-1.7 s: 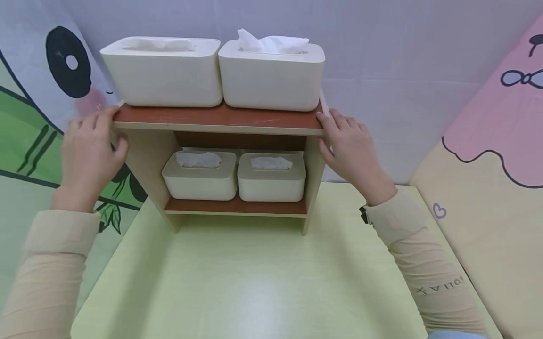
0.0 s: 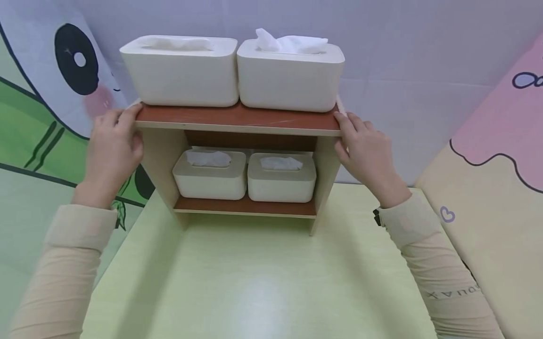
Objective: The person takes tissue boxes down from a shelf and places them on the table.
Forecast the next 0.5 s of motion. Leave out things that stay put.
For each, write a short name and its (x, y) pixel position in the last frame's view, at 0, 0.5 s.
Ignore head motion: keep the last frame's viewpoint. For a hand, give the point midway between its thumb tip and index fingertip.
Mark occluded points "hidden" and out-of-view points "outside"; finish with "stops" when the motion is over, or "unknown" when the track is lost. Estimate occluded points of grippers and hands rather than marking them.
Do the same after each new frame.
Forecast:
small wooden shelf with red-brown boards: (243, 155) (256, 157)
left hand: (133, 117) (150, 119)
right hand: (331, 126) (347, 127)

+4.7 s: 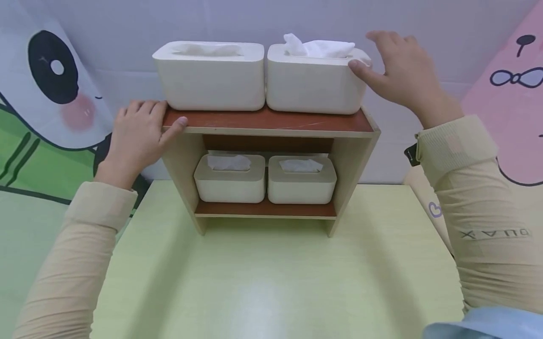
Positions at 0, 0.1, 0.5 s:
right hand: (353, 50) (350, 47) (334, 41)

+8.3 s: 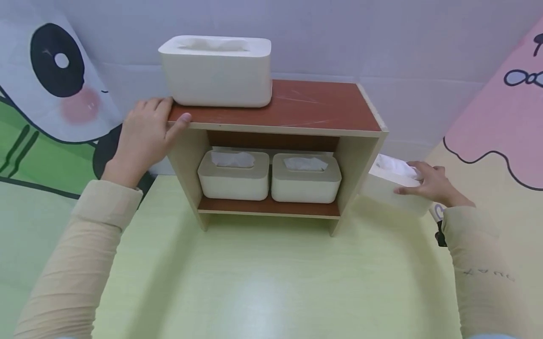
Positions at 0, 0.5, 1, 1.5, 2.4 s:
cream tissue box with protruding tissue: (397, 186) (391, 197) (386, 204) (382, 206) (382, 213)
right hand: (392, 177) (385, 189) (380, 197) (377, 200) (376, 209)

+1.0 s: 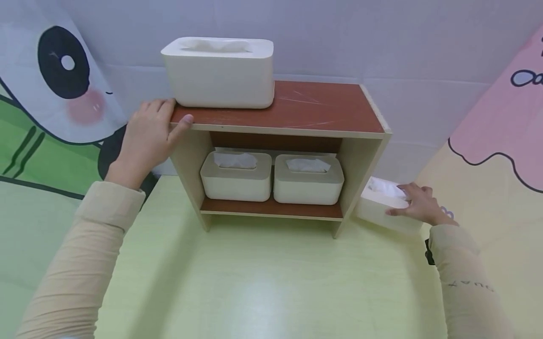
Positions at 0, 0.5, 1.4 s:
right hand: (383, 199) (381, 202) (379, 211)

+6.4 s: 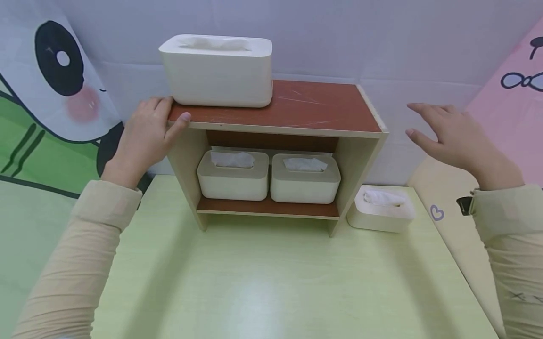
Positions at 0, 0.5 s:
right hand: (398, 119) (385, 101)

